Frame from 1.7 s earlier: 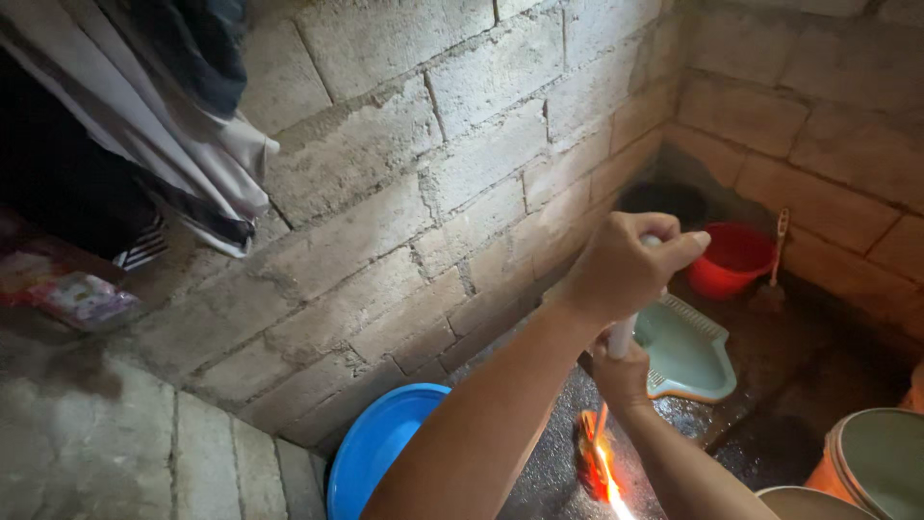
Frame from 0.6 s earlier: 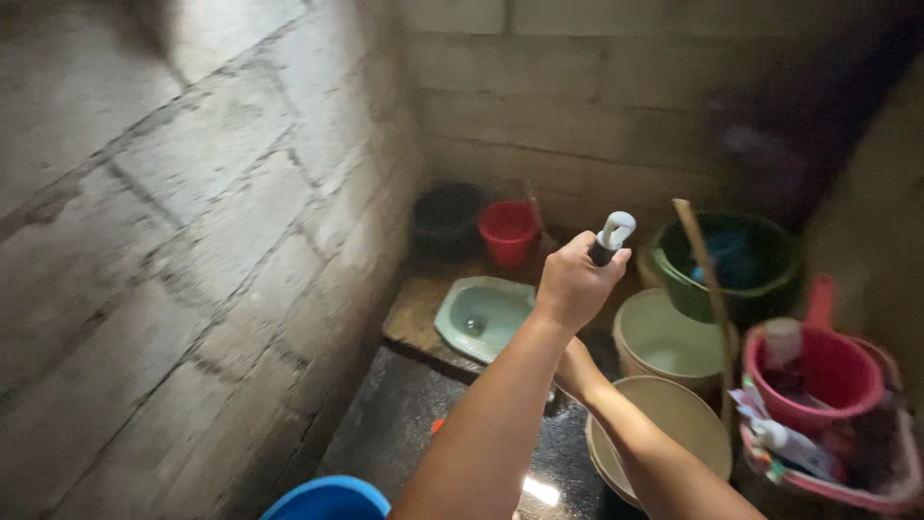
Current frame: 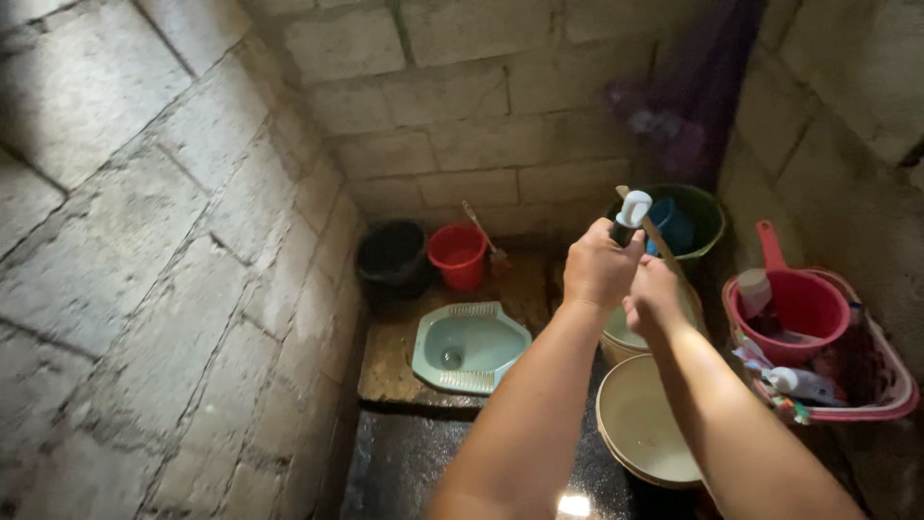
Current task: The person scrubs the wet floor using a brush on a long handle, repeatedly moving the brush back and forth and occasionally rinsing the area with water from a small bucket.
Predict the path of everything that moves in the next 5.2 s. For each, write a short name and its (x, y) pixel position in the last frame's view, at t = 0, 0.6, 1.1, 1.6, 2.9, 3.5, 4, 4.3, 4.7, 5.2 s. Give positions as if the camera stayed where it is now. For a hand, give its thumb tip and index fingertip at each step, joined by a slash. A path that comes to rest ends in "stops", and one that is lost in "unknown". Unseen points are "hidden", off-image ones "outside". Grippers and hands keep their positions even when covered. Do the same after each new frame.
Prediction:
long-handled scrub brush with orange head: (624, 228) (667, 185) (673, 173) (673, 167) (665, 159) (584, 148) (455, 174) (362, 210) (356, 249) (470, 241)
blue plastic water dipper: (671, 228) (655, 200) (648, 187) (646, 172) (651, 190) (564, 125) (436, 177) (379, 204) (365, 262) (487, 280)
left hand: (641, 233)/(622, 238) (678, 188)/(661, 193) (680, 182)/(660, 190) (673, 179)/(659, 182) (667, 167)/(654, 174) (590, 155)/(576, 164) (460, 188)/(453, 193) (369, 219)/(370, 226) (364, 259)/(363, 266) (476, 260)/(467, 262)
right hand: (627, 258)/(619, 256) (664, 202)/(655, 205) (682, 208)/(658, 208) (669, 203)/(656, 207) (662, 227)/(658, 226) (602, 145)/(601, 151) (458, 191)/(465, 193) (394, 223)/(405, 226) (385, 270)/(401, 273) (491, 290)/(506, 290)

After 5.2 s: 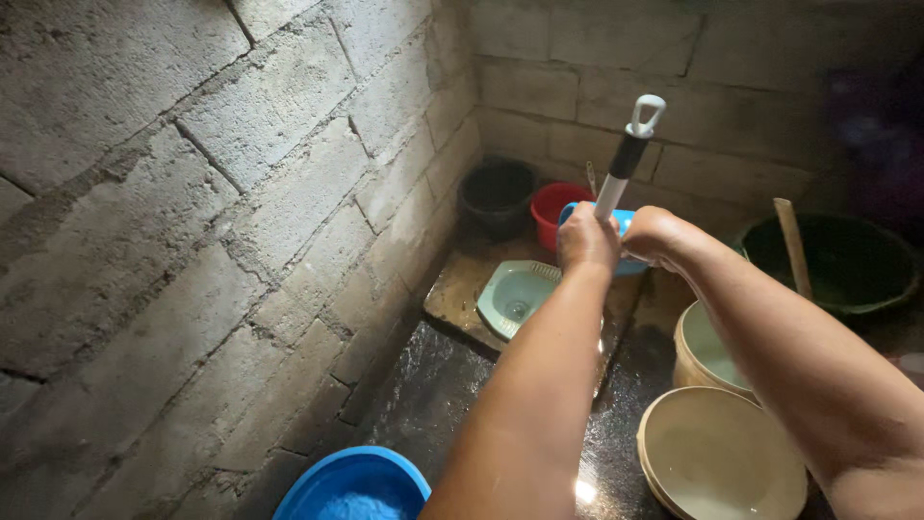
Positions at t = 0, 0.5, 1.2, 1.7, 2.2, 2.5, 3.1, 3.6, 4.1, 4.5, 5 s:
long-handled scrub brush with orange head: (609, 195) (665, 190) (760, 155) (747, 193) (800, 235) (831, 255) (811, 241) (772, 237) (647, 379) (608, 442) (590, 479)
blue plastic water dipper: (614, 238) (579, 240) (704, 67) (631, 202) (739, 143) (860, 134) (789, 269) stops
left hand: (609, 216)/(598, 216) (686, 208)/(666, 212) (786, 173)/(760, 172) (758, 216)/(731, 216) (804, 257)/(779, 253) (833, 278)/(807, 275) (809, 272)/(789, 264) (764, 270)/(736, 262) (630, 330)/(621, 302) (706, 325)/(664, 275) (789, 251)/(725, 310)
right hand: (610, 250)/(626, 256) (650, 260)/(662, 261) (788, 182)/(788, 153) (722, 239)/(742, 257) (857, 184)/(848, 198) outside (831, 201)/(813, 185) (742, 250)/(747, 244) (648, 285)/(652, 294) (587, 394)/(577, 374) (578, 377)/(578, 371)

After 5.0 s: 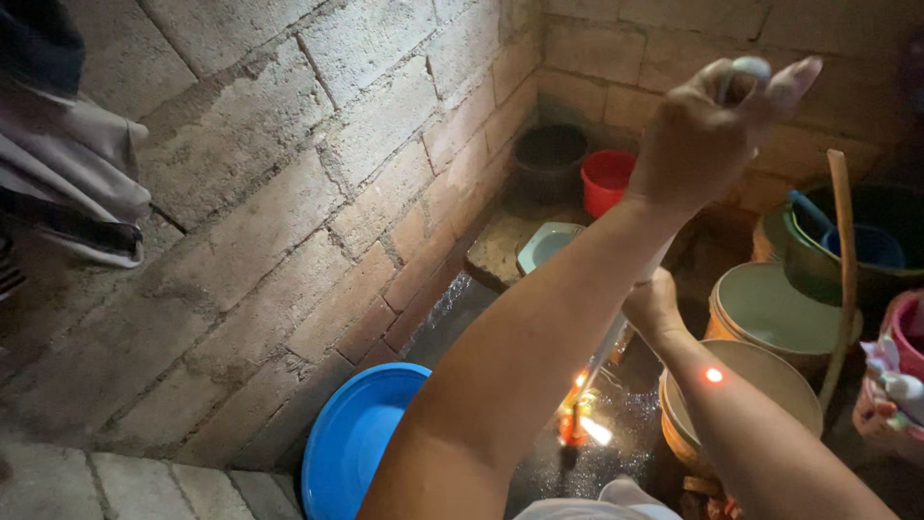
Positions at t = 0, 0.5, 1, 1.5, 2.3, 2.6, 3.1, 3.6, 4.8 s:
long-handled scrub brush with orange head: (618, 329) (699, 155) (739, 121) (704, 172) (768, 122) (739, 169) (710, 134) (728, 168) (747, 130)
left hand: (804, 74)/(750, 143) (767, 3)/(748, 47) (783, 66)/(759, 93) (794, 19)/(779, 46) (809, 97)/(788, 111) (833, 61)/(819, 76) outside (772, 136)/(747, 154) outside/(818, 33)
right hand: (615, 273)/(615, 271) (679, 174)/(683, 169) (718, 163)/(710, 179) (678, 199)/(682, 210) (762, 125)/(735, 131) (712, 189)/(718, 194) (679, 161)/(689, 165) (711, 192)/(706, 200) (729, 139)/(729, 151)

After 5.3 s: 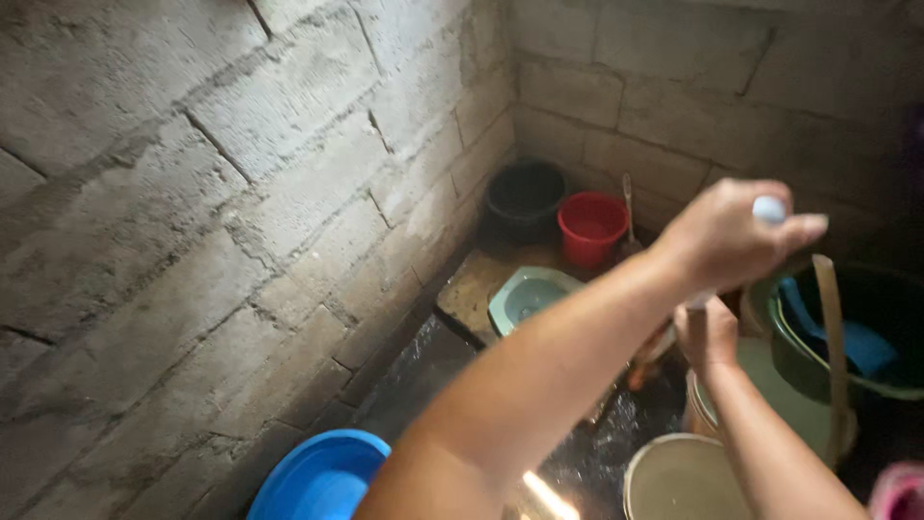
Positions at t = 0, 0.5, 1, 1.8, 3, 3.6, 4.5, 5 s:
long-handled scrub brush with orange head: (699, 303) (724, 289) (788, 289) (741, 292) (723, 304) (802, 221) (734, 266) (726, 287)
left hand: (820, 227)/(782, 234) outside (839, 298)/(811, 291) outside outside/(907, 176) (865, 212)/(828, 211) outside/(898, 112) (823, 215)/(787, 220)
right hand: (677, 294)/(683, 294) (685, 297)/(682, 308) (761, 247)/(749, 242) (707, 298)/(706, 304) (669, 319)/(673, 328) (785, 195)/(797, 197) (682, 278)/(691, 290) (701, 260)/(712, 249)

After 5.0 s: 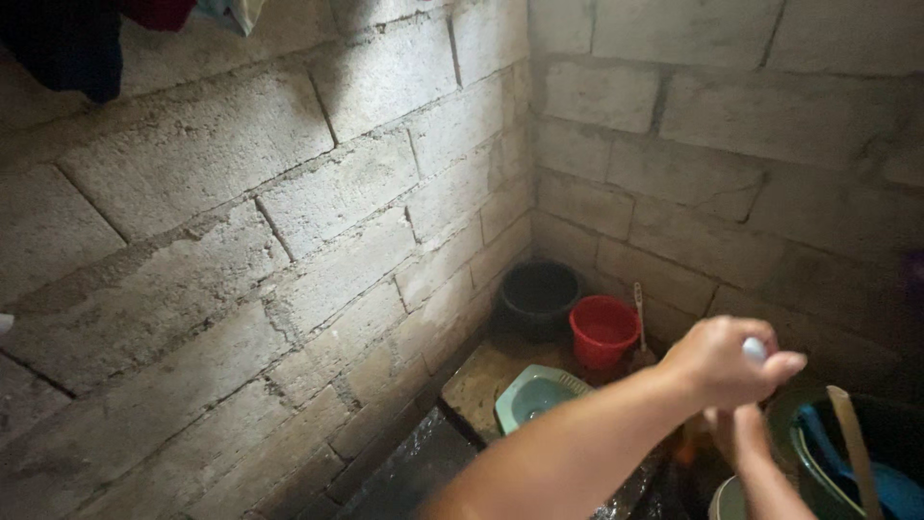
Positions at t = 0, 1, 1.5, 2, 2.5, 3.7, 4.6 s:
long-handled scrub brush with orange head: (726, 416) (703, 476) (731, 476) (707, 513) (735, 483) (737, 403) (719, 325)
left hand: (807, 361)/(776, 360) (875, 366)/(836, 387) (869, 460)/(821, 453) (875, 456)/(828, 467) (901, 381)/(856, 400) (900, 295)/(861, 320) (840, 205)/(817, 217)
right hand: (703, 383)/(715, 373) (651, 464)/(660, 477) (703, 448)/(711, 445) (654, 494)/(662, 511) (685, 458)/(695, 469) (691, 402)/(696, 391) (685, 334)/(687, 328)

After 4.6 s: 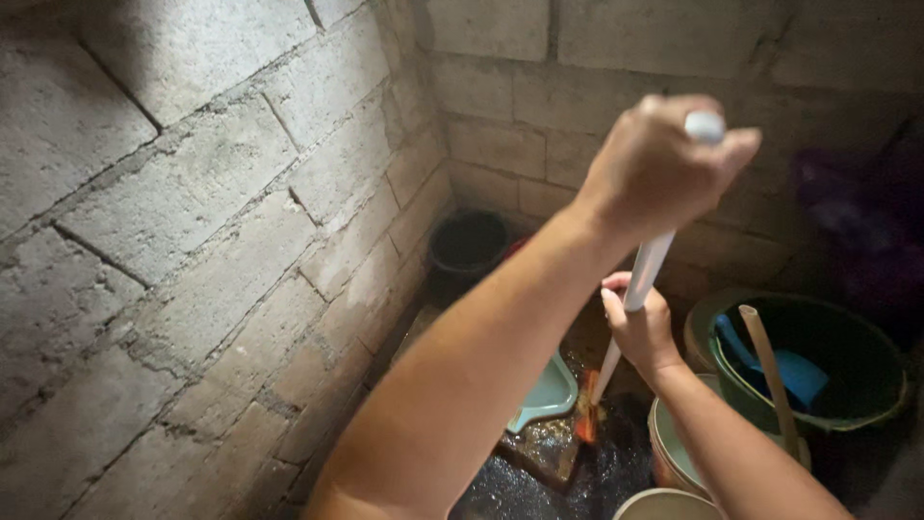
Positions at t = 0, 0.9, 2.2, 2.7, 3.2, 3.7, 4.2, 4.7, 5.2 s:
long-handled scrub brush with orange head: (640, 286) (550, 410) outside (339, 474) (361, 474) (342, 516) (436, 491) (352, 496) (363, 464)
left hand: (761, 138)/(736, 155) (608, 363)/(585, 368) (92, 440)/(132, 464) (123, 402)/(133, 447) (213, 407)/(207, 456) (204, 437)/(201, 501) (326, 427)/(309, 475) (262, 432)/(254, 487) (180, 387)/(167, 440)
right hand: (608, 291)/(610, 284) (543, 388)/(544, 380) outside/(309, 512) (412, 471)/(408, 458) (413, 481)/(411, 468) (389, 485)/(384, 479) (477, 486)/(476, 479) (408, 482)/(414, 476) (418, 465)/(419, 455)

